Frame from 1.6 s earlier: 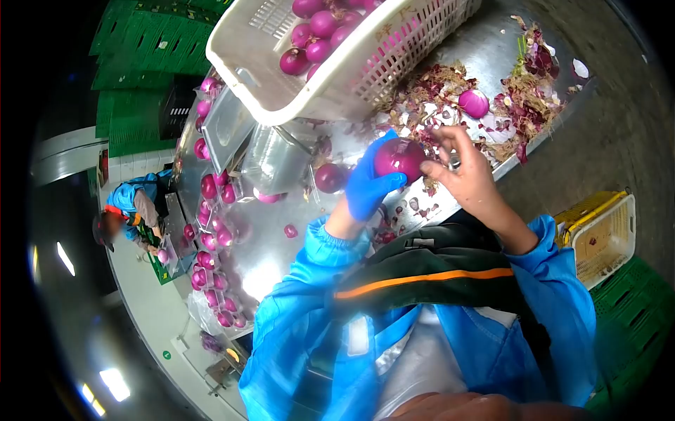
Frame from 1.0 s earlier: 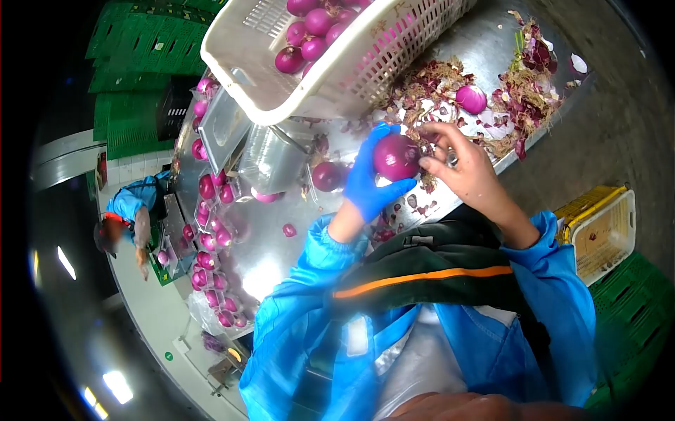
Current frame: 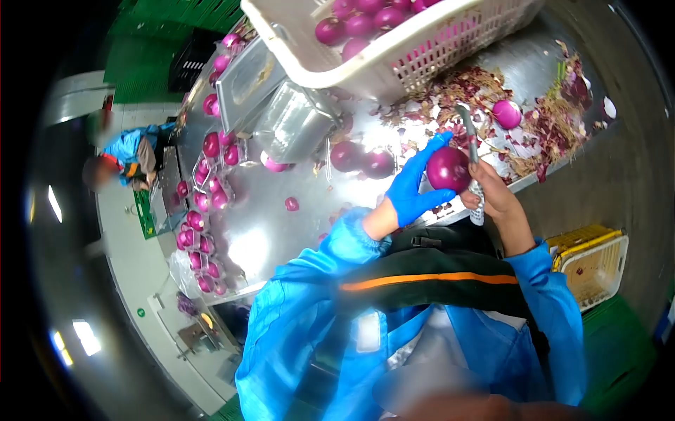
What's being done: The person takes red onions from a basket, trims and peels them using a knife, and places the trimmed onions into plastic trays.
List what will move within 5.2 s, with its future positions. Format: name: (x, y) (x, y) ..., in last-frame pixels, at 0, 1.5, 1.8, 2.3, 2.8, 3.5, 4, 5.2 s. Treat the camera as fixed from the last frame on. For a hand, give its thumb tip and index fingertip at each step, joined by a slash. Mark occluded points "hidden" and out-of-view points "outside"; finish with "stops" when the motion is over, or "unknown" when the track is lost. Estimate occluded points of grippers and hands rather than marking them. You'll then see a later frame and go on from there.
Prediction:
curved knife: (471, 158) (370, 137) (361, 156) (346, 189) (388, 147) (394, 157) (394, 148) (365, 173)
red onion: (448, 169) (362, 147) (345, 168) stops
red onion: (346, 156) (364, 180) (367, 190) (366, 191) (370, 180) (379, 195) stops
dark red onion: (378, 163) (378, 163) (388, 171) (402, 169) stops
clear plastic tray: (361, 166) (361, 166) (361, 166) (361, 166) (361, 166) (361, 166) (359, 197) (346, 208)
left hand: (455, 197)/(446, 140) (358, 192)/(343, 167) (357, 197)/(344, 180) (350, 210)/(324, 180) (349, 203)/(321, 171) (324, 193)/(315, 176) (329, 179)/(333, 170) (311, 210)/(310, 200)
right hand: (472, 159)/(455, 158) (354, 162)/(363, 129) (356, 178)/(363, 159) (350, 201)/(346, 185) (375, 174)/(380, 170) (387, 167)/(393, 155) (394, 171)/(396, 158) (368, 195)/(372, 184)

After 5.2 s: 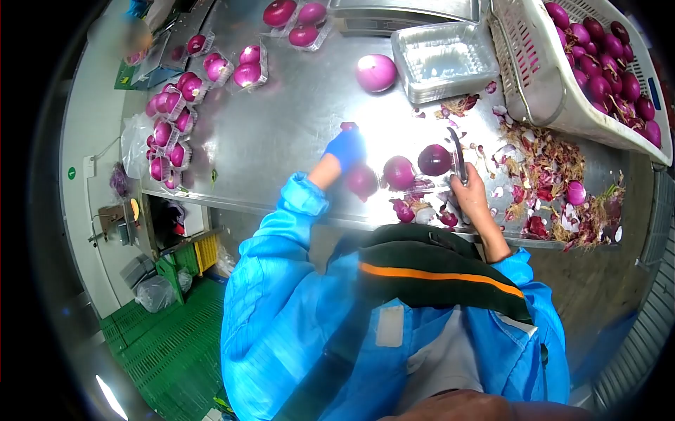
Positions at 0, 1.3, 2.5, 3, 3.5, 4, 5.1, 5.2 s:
curved knife: (459, 156) (467, 161) (445, 136) (451, 132) (456, 115) (392, 118) (368, 129) (370, 127)
red onion: (362, 181) (362, 181) (416, 158) (429, 140) (433, 130) (377, 128) (345, 136) (344, 137)
red onion: (399, 173) (399, 173) (399, 173) (399, 173) (334, 105) (348, 154) (331, 165) (331, 165)
dark red onion: (435, 160) (435, 160) (435, 160) (435, 160) (363, 77) (352, 152) stops
clear plastic tray: (417, 174) outside outside outside (336, 82) (342, 154) (348, 164) (348, 164)
left hand: (366, 150)/(367, 139) outside (350, 50)/(342, 32) outside (307, 74)/(315, 78) (335, 147)/(328, 122) (329, 141)/(327, 129) (310, 128)/(309, 123)
right hand: (452, 177)/(454, 168) (458, 175)/(457, 164) (431, 174)/(430, 145) (434, 167)/(438, 125) (436, 151)/(443, 115) (380, 147)/(386, 105) (371, 147)/(370, 139) (373, 148)/(372, 141)

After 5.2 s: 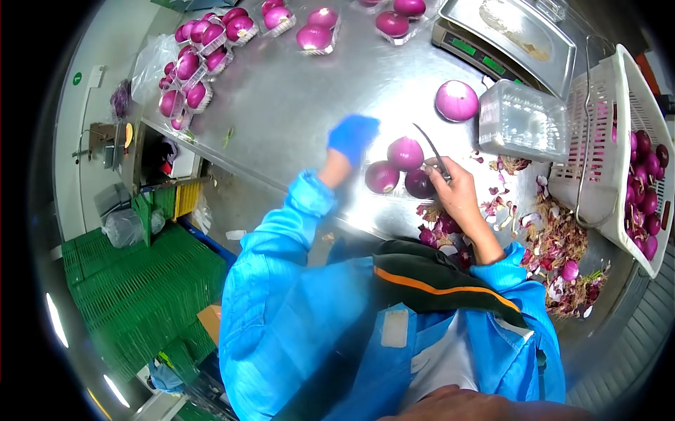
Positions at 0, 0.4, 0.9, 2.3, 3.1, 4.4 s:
curved knife: (436, 155) (448, 174) (447, 169) (503, 217) (504, 268) (602, 299)
red onion: (405, 154) (407, 154) (346, 41) outside stops
dark red onion: (420, 182) (420, 182) (368, 54) (339, 5) stops
clear plastic tray: (401, 184) (404, 183) (356, 62) (325, 15) stops
clear plastic tray: hidden hidden (526, 122) (529, 121) (479, 221) (479, 221)
left hand: (373, 130)/(373, 123) (406, 190)/(416, 156) (363, 72)/(358, 38) (529, 158)/(519, 146) (652, 203)/(653, 191) (622, 295)/(611, 280)
right hand: (432, 177)/(432, 170) (440, 190)/(442, 183) (440, 183)/(440, 175) (494, 231)/(493, 223) (504, 280)/(499, 278) (589, 310)/(602, 311)

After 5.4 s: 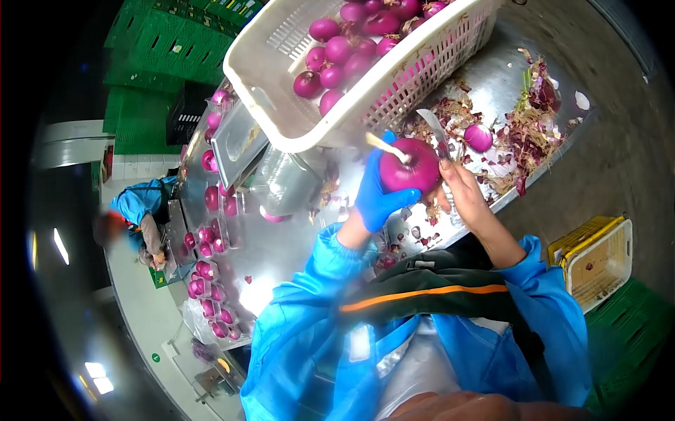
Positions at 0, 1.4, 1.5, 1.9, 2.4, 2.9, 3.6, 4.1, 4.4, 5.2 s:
curved knife: (443, 156) (419, 173) (418, 171) (428, 176) (439, 174) (435, 172) (424, 117) (475, 141) (461, 136) (442, 174)
red onion: (409, 167) (360, 231) (356, 230) (338, 229) stops
red onion: (397, 63) (397, 63) (397, 63) (397, 63) (397, 63) (406, 68) (378, 101) (399, 165) (431, 162) (412, 184)
left hand: (418, 193)/(396, 143) (364, 239)/(361, 206) (358, 229)/(362, 213) (289, 47)/(296, 48) (361, 73)/(369, 61) (402, 82)/(426, 52) (381, 110)/(376, 67) (409, 183)/(394, 128) (440, 192)/(405, 118) (429, 207)/(397, 154)
right hand: (442, 164)/(428, 166) (415, 196)/(414, 198) (415, 193)/(416, 195) (424, 180)/(424, 175) (427, 176)/(427, 166) (425, 171)/(425, 168) (451, 140)/(446, 112) (480, 156)/(478, 140) (458, 154)/(439, 134) (462, 183)/(458, 164)

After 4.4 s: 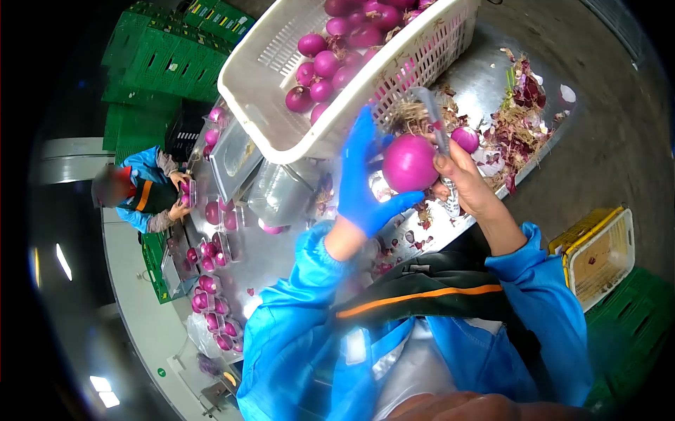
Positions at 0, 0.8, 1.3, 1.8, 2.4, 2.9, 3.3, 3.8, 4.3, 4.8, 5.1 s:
curved knife: (440, 137) (427, 176) (419, 155) (424, 158) (371, 217) (350, 230) (335, 227) (341, 229) (337, 233) (332, 239) (329, 242)
red onion: (334, 237) (334, 237) (334, 237) (334, 237) (335, 239) (337, 239) (331, 248) (340, 246) (341, 249) (334, 252) (335, 253)
red onion: (410, 163) (397, 187) (401, 181) (391, 193) (370, 242) (347, 245) (342, 240) stops
left hand: (421, 191)/(383, 124) (414, 208)/(382, 160) (419, 205)/(382, 149) (391, 215)/(373, 170) (339, 251)/(326, 222) (342, 250)/(324, 225) (338, 253)/(328, 241) (344, 256)/(328, 231) (349, 256)/(335, 235) (341, 258)/(327, 242) (345, 261)/(327, 244)
right hand: (436, 153)/(420, 137) (447, 184)/(442, 165) (409, 196)/(417, 153) (412, 198)/(411, 167) (370, 256)/(375, 220) (344, 259)/(352, 225) (343, 254)/(344, 224) (351, 251)/(349, 225) (347, 250)/(344, 227) (351, 252)/(339, 229) (347, 256)/(334, 230)

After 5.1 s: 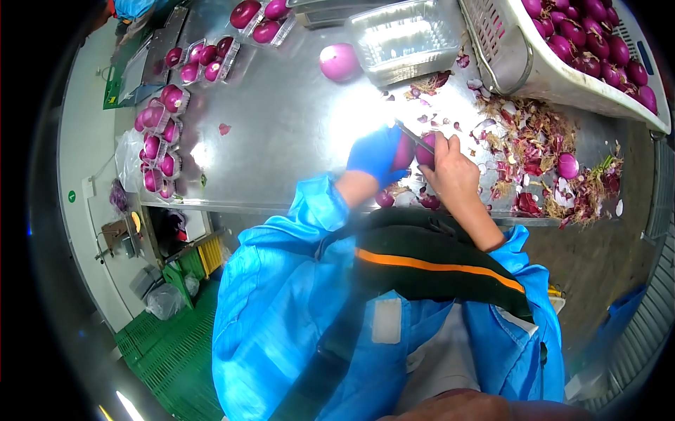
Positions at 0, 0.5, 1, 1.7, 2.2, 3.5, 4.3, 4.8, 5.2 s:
curved knife: (417, 139) (459, 153) (473, 126) (404, 126) (385, 122) (390, 122) (391, 112) (440, 131) (473, 143)
red onion: (398, 152) (400, 151) (382, 149) (256, 105) (237, 99) (224, 92) (197, 61) stops
red onion: (431, 151) (439, 152) (423, 138) (260, 79) (246, 75) (243, 69) (208, 42) stops
clear plastic tray: (413, 161) (418, 157) (403, 150) (261, 94) (247, 89) (239, 81) (205, 53) stops
left hand: (404, 169)/(396, 136) (394, 128)/(401, 118) (374, 134)/(380, 123) (236, 107)/(230, 104) (261, 81)/(238, 70) (249, 84)/(242, 67) (264, 10)/outside (409, 62)/(403, 55) (411, 63)/(395, 60)
right hand: (423, 168)/(438, 134) (455, 172)/(462, 166) (456, 150)/(454, 149) (399, 148)/(400, 148) (383, 141)/(384, 139) (388, 137)/(391, 134) (386, 128)/(387, 132) (433, 151)/(433, 153) (463, 161)/(462, 160)

